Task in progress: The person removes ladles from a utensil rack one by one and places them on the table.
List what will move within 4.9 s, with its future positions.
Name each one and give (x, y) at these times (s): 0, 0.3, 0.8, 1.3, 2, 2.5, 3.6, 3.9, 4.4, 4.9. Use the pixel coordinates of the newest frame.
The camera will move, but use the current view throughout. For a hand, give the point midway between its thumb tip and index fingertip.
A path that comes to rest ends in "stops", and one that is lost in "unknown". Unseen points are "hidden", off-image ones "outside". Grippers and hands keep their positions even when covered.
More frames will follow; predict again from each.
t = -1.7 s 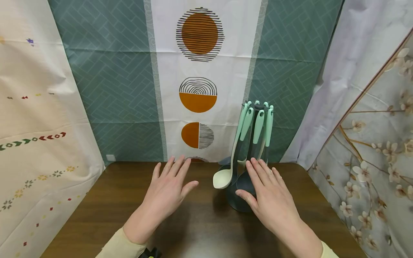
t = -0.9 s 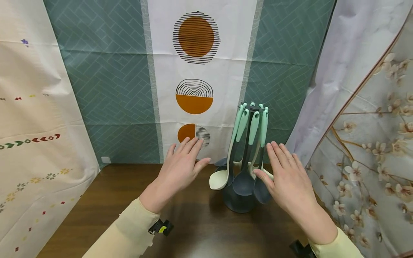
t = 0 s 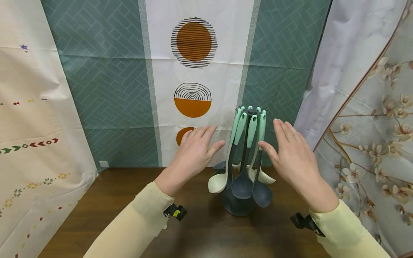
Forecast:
dark utensil rack with hanging ladles: (245, 161) (245, 161) (245, 161) (245, 161) (245, 162) (246, 165) (246, 174) stops
cream ladle with mint handle: (228, 157) (228, 157) (228, 157) (228, 157) (228, 157) (229, 159) (227, 167) stops
left hand: (218, 135) (224, 129) (232, 119) (238, 112) (239, 116) (241, 119) (237, 124) (228, 135) (222, 156) (222, 165)
right hand: (266, 133) (266, 124) (265, 115) (264, 113) (265, 114) (267, 117) (260, 119) (252, 122) (244, 126) (243, 127)

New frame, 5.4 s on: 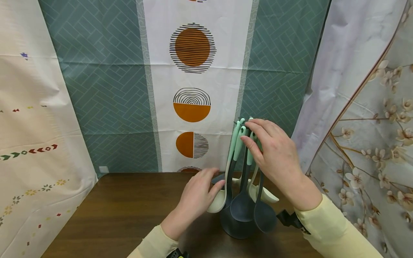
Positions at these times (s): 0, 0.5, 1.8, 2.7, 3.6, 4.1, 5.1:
cream ladle with mint handle: (226, 171) (227, 171) (227, 172) (225, 171) (220, 169) (217, 168) (197, 173)
left hand: (220, 178) (223, 182) (226, 186) (224, 185) (218, 184) (215, 183) (195, 188)

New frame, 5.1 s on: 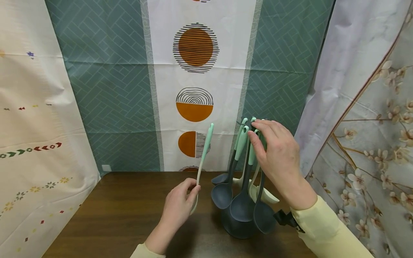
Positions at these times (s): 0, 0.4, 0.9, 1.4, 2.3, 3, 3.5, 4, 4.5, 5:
cream ladle with mint handle: (199, 172) (185, 176) (173, 181) (164, 184) (148, 188) (130, 192) (122, 195) (115, 199) (105, 203) (100, 207)
dark gray ladle with mint handle: (233, 159) (233, 159) (233, 159) (230, 159) (228, 160) (227, 160) (228, 160) (227, 161) (226, 164) (227, 165)
left hand: (198, 187) (184, 192) (171, 196) (162, 199) (146, 201) (126, 204) (118, 207) (111, 210) (100, 215) (93, 219)

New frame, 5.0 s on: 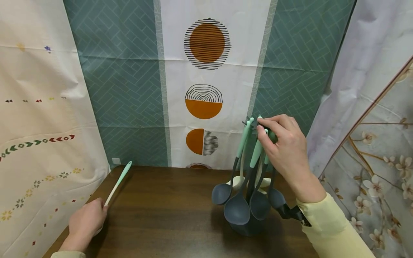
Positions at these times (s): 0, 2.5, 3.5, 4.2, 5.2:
cream ladle with mint handle: (108, 200) hidden (96, 212) stops
dark gray ladle with mint handle: (235, 165) (243, 182) stops
right hand: (258, 124) (268, 129) stops

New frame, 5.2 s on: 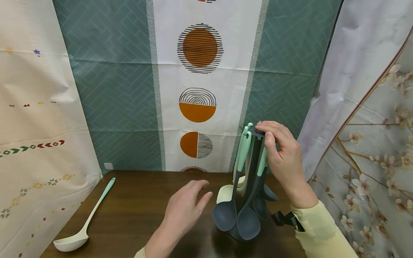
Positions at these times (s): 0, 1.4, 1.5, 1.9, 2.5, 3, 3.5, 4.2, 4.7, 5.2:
dark gray ladle with mint handle: (236, 183) (235, 184) (234, 184) (235, 184) (234, 185) (234, 186) (233, 186) (230, 185) (228, 183) (225, 181)
left hand: (208, 191) (232, 191) (233, 191) (234, 194) (235, 196) (234, 197) (233, 196) (230, 195) (228, 194) (225, 192)

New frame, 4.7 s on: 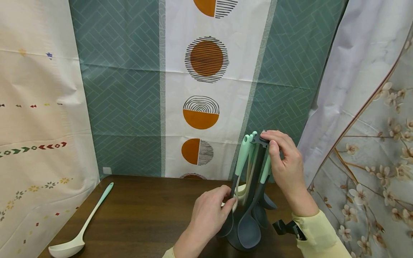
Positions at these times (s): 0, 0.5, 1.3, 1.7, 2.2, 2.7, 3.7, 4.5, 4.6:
dark gray ladle with mint handle: (234, 188) (231, 186) (222, 187) (211, 189) (194, 188) (180, 191) (159, 194) (143, 197) (142, 198)
left hand: (232, 199) (229, 198) (220, 200) (209, 201) (192, 201) (178, 204) (155, 207) (139, 209) (138, 208)

